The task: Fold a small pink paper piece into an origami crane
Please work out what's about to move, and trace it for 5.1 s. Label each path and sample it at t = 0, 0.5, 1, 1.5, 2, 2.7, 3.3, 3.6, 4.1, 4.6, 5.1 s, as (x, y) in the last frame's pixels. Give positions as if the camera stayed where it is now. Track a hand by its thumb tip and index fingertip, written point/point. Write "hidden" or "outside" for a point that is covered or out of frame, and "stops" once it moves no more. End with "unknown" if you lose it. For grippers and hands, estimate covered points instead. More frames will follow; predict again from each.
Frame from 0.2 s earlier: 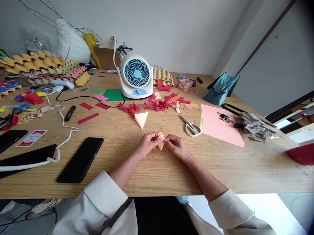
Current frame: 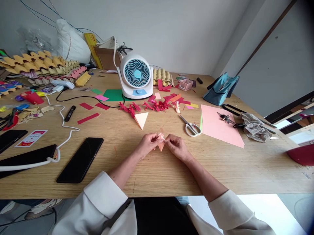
small pink folded origami paper: (161, 141) (161, 139) (158, 135) (159, 137) (160, 143) (157, 140) (158, 140) (158, 138) (159, 135) (160, 137) (160, 139)
left hand: (165, 139)/(162, 142) (164, 137)/(159, 141) (161, 133)/(156, 137) (163, 136)/(157, 141) (164, 138)/(155, 143) (161, 135)/(152, 140) (163, 136)/(155, 141) (163, 136)/(157, 140) (164, 137)/(160, 140) (165, 137)/(158, 141) (165, 139)/(161, 142)
right hand: (164, 140)/(167, 146) (161, 141)/(165, 148) (160, 143)/(162, 148) (162, 144)/(165, 148) (161, 143)/(163, 147) (160, 145)/(164, 148) (160, 147)/(163, 150) (160, 146)/(165, 148) (160, 143)/(164, 146) (159, 145)/(163, 148) (161, 142)/(165, 149)

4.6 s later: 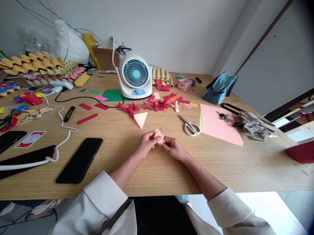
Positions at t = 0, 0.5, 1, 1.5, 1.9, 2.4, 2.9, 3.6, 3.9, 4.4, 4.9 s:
left hand: (164, 137)/(157, 141) (164, 138)/(160, 142) (166, 140)/(161, 143) (163, 137)/(158, 142) (161, 135)/(157, 140) (163, 136)/(160, 138) (164, 137)/(159, 142) (163, 137)/(160, 137) (163, 136)/(159, 140) (160, 134)/(157, 138) (158, 132)/(153, 136)
right hand: (158, 144)/(163, 148) (160, 142)/(165, 149) (163, 138)/(165, 142) (160, 141)/(164, 147) (159, 144)/(163, 148) (160, 142)/(163, 147) (160, 142)/(163, 146) (159, 143)/(162, 145) (160, 142)/(164, 146) (160, 142)/(166, 146) (165, 135)/(168, 143)

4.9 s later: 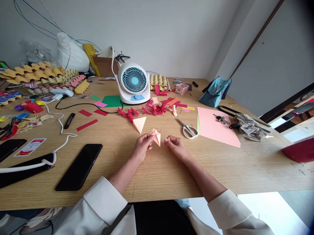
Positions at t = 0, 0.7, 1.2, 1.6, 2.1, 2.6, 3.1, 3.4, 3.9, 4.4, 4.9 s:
small pink folded origami paper: (156, 137) (154, 135) (149, 135) (157, 138) (161, 138) (162, 139) (159, 139) (159, 138) (156, 137) (161, 140) (164, 142)
white-handled scissors: (187, 128) (186, 128) (179, 125) (174, 131) (174, 132) (174, 132) (177, 129) (187, 130) stops
left hand: (157, 136)/(152, 140) (153, 134)/(151, 136) (151, 135)/(153, 132) (156, 138)/(155, 133) (163, 141)/(160, 142) (163, 144)/(158, 147) (159, 142)/(157, 144) (158, 142)/(158, 143) (157, 139)/(156, 140) (160, 141)/(160, 140) (162, 140)/(163, 144)
right hand: (164, 139)/(166, 146) (188, 132)/(191, 131) (179, 130)/(177, 130) (164, 140)/(168, 138) (163, 141)/(169, 138) (163, 141)/(168, 138) (173, 135)/(175, 137) (188, 134)/(190, 133) (191, 135)/(192, 133) (177, 135)/(175, 130) (164, 143)/(166, 144)

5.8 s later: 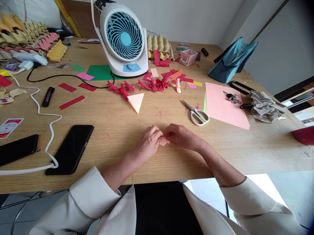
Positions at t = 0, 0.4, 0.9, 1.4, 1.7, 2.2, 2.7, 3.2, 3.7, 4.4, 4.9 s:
left hand: (159, 137)/(163, 139) (162, 140)/(163, 143) (163, 139)/(163, 142) (163, 142)/(163, 143) (164, 141)/(163, 143) (165, 142)/(161, 143) (165, 142)/(162, 143) (165, 142)/(163, 144) (161, 146)/(166, 147) (160, 151)/(168, 147) (160, 154)/(168, 146)
right hand: (168, 137)/(167, 139) (169, 141)/(170, 141) (167, 141)/(170, 142) (166, 144)/(171, 142) (168, 141)/(172, 143) (168, 140)/(169, 143) (170, 140)/(169, 144) (171, 142)/(170, 145) (174, 147)/(169, 149) (177, 150)/(168, 147) (178, 152)/(169, 149)

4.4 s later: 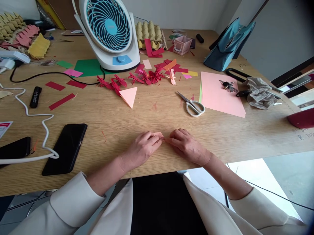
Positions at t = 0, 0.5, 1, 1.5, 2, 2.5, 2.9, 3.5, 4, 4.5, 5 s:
small pink folded origami paper: (159, 136) (157, 136) (156, 136) (161, 136) (163, 131) stops
left hand: (155, 145)/(164, 140) (156, 148)/(164, 139) (155, 151)/(166, 140) (159, 141)/(166, 140) (162, 135)/(164, 137) (163, 132)/(163, 135) stops
right hand: (173, 143)/(164, 141) (174, 144)/(164, 142) (179, 140)/(172, 140) (174, 138)/(169, 137) (169, 132)/(168, 133) (168, 133)/(167, 134) (168, 132)/(168, 134) (169, 132)/(169, 134) (169, 131)/(170, 134) (172, 130)/(169, 132) (174, 135)/(165, 134)

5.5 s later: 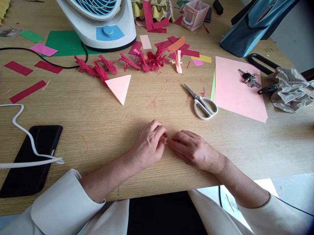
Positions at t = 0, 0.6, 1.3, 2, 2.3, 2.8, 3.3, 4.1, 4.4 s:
small pink folded origami paper: (165, 141) (167, 140) (163, 143) (149, 129) (154, 130) stops
left hand: (163, 139)/(165, 139) (162, 139)/(166, 137) (164, 141)/(163, 141) (151, 120)/(149, 123) (156, 124)/(153, 126) (155, 126)/(150, 129) (156, 126)/(152, 126) (149, 126)/(152, 128) (151, 125)/(151, 127)
right hand: (175, 148)/(169, 147) (175, 147)/(171, 146) (180, 137)/(176, 138) (149, 127)/(152, 127) (151, 129)/(158, 130) (150, 130)/(157, 132) (152, 127)/(156, 131) (153, 127)/(156, 131) (154, 126)/(158, 131)

